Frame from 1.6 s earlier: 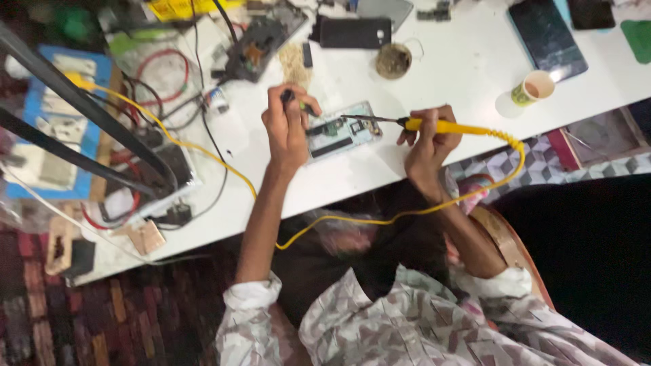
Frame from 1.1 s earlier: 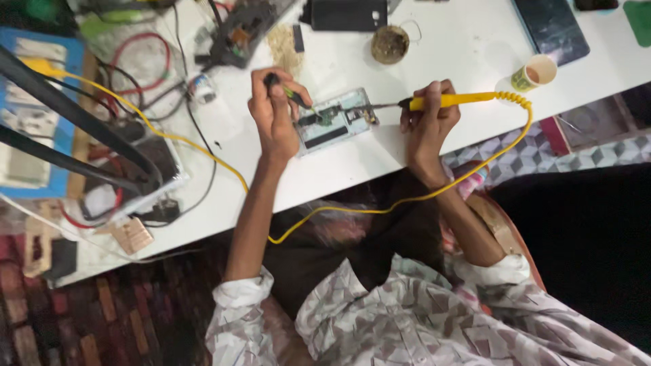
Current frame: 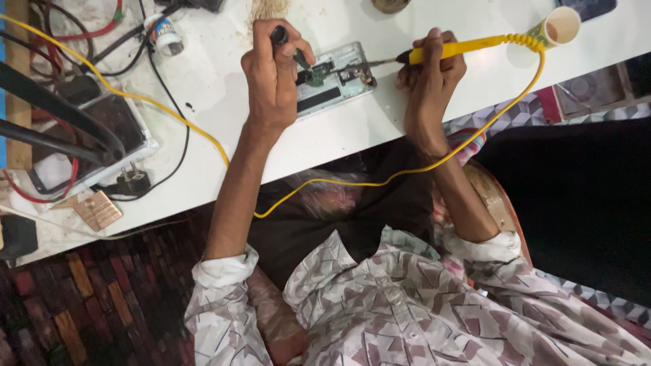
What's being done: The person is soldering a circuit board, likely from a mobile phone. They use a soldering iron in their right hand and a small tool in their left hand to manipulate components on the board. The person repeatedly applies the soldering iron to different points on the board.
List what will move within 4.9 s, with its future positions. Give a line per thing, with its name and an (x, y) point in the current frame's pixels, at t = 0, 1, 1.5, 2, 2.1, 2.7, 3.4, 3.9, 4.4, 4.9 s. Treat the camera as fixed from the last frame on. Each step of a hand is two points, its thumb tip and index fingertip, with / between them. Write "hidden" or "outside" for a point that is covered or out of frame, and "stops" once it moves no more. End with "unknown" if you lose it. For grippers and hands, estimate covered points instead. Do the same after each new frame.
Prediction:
yellow soldering iron: (446, 50) (443, 49) (442, 49) (432, 53) (428, 56) (481, 84) (474, 33) (489, 33) (502, 61) (448, 73)
left hand: (286, 39)/(292, 34) (288, 40)/(294, 39) (284, 41)/(292, 35) (289, 45)/(295, 44) (289, 43)/(295, 42) (293, 47)/(294, 48) stops
right hand: (441, 31)/(421, 50) (435, 31)/(418, 52) (430, 31)/(414, 50) (421, 32)/(404, 50) (404, 50)/(403, 39) (476, 56)/(469, 60) (447, 13)/(451, 15) (478, 12)/(465, 16) (498, 45)/(480, 37) (437, 56)/(423, 70)

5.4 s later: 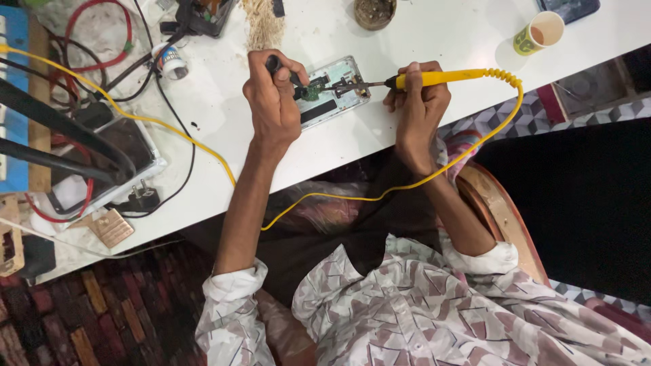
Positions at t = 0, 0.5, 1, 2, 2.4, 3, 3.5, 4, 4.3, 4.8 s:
yellow soldering iron: (431, 78) (421, 83) (384, 61) (434, 82) (431, 77) (423, 76) (403, 105) (419, 89) (405, 83) (444, 68)
left hand: (281, 62)/(285, 61) (279, 64)/(281, 65) (279, 62)/(281, 63) (278, 68)/(279, 71) (279, 70)/(280, 69) (283, 66)/(285, 65) (281, 64)/(282, 64) (285, 73)/(287, 72) (282, 68)/(283, 65) (271, 73)/(273, 65)
right hand: (416, 63)/(403, 77) (406, 68)/(397, 81) (358, 56)/(365, 70) (419, 68)/(434, 50) (408, 74)/(429, 57) (409, 79)/(403, 61) (373, 120)/(398, 118) (403, 94)/(424, 62) (396, 87)/(408, 49) (436, 49)/(431, 31)

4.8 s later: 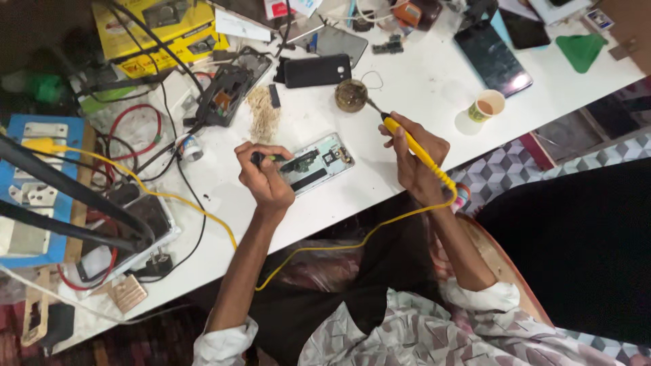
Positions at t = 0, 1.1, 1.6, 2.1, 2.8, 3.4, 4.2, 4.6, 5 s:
yellow soldering iron: (409, 141) (400, 143) (401, 138) (400, 142) (411, 151) (422, 144) (416, 150) (414, 148) (413, 144)
small black and green screwdriver: (270, 158) (274, 159) (284, 161) (284, 159) (288, 167) (285, 150) (276, 144) stops
left hand: (266, 157)/(269, 151) (273, 156)/(274, 150) (277, 157)/(280, 151) (281, 157)/(281, 154) (284, 163)/(285, 161) (282, 149)/(282, 140) (269, 140)/(273, 134) (275, 142)/(280, 138) (277, 141)/(278, 137)
right hand: (399, 128)/(394, 115) (375, 140)/(392, 110) (381, 124)/(385, 108) (386, 139)/(390, 120) (397, 139)/(398, 133) (404, 137)/(404, 134) (400, 139)/(399, 142) (400, 141)/(398, 145) (393, 141)/(391, 148)

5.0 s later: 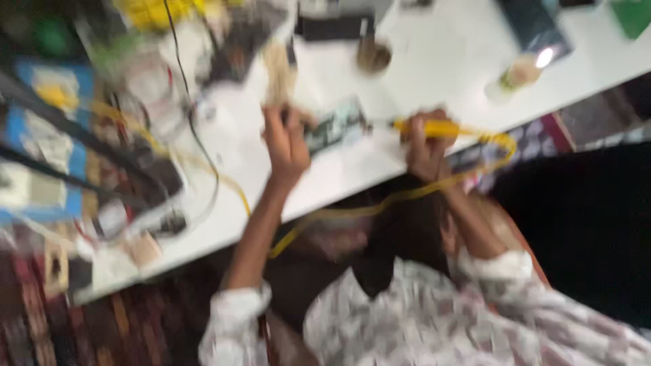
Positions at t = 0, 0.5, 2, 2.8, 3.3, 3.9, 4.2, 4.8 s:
yellow soldering iron: (432, 127) (419, 145) (416, 146) (435, 153) (425, 145) (427, 147) (422, 149) (422, 145)
small black and green screwdriver: (295, 121) (234, 95) (255, 120) (288, 124) (297, 125) (294, 126) (305, 132) (292, 126)
left hand: (293, 118)/(294, 114) (218, 98)/(220, 88) (250, 117)/(244, 112) (277, 118)/(289, 111) (291, 122)/(301, 116) (289, 122)/(298, 117) (299, 129)/(308, 124) (287, 124)/(297, 115)
right hand: (411, 123)/(409, 131) (398, 137)/(398, 140) (395, 136)/(394, 134) (426, 143)/(416, 147) (412, 136)/(403, 141) stops

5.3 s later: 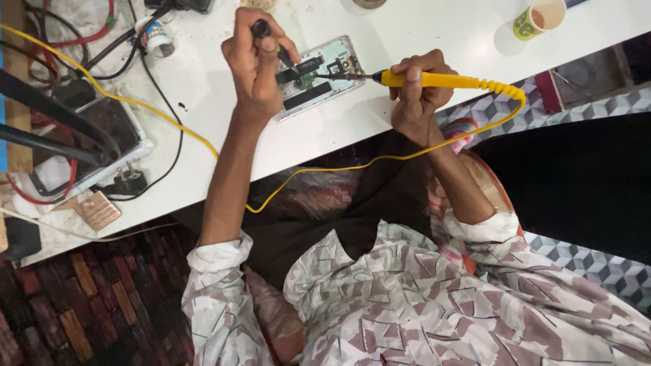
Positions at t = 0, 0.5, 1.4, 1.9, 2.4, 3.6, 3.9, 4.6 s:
yellow soldering iron: (429, 79) (428, 70) (426, 77) (424, 76) (389, 62) (361, 27) (375, 25) (374, 17)
small black and green screwdriver: (276, 45) (284, 45) (282, 50) (281, 43) (277, 50) (264, 45) (264, 45) (265, 29)
left hand: (269, 38)/(279, 31) (277, 35)/(288, 27) (277, 44)/(288, 40) (275, 45)/(278, 29) (275, 40)/(281, 43) (264, 31)/(269, 31) (263, 34)/(266, 35) (269, 29)/(270, 29)
right hand: (417, 66)/(405, 71) (417, 60)/(407, 63) (413, 65)/(404, 70) (404, 70)/(394, 77) (367, 48)/(362, 57) (334, 31)/(339, 43) (347, 19)/(355, 44) (345, 29)/(346, 27)

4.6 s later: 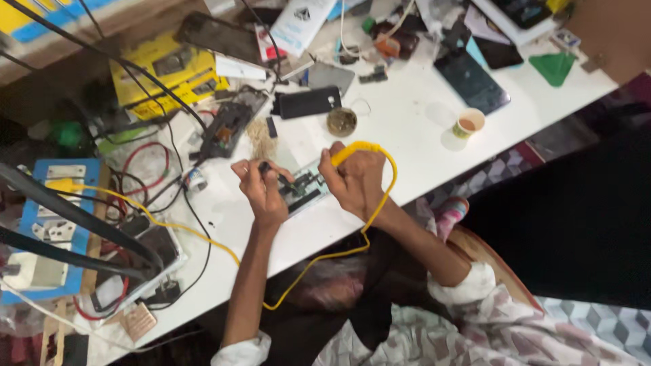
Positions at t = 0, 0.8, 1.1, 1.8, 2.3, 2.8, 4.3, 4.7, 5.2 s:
yellow soldering iron: (343, 155) (340, 169) (344, 163) (333, 173) (417, 173) (398, 139) (383, 170) stops
right hand: (325, 165)/(326, 163) (324, 178)/(323, 174) (325, 165)/(333, 178) (324, 172)/(319, 165) (405, 164)/(402, 160) (380, 129)/(386, 129) (370, 159)/(366, 169) stops

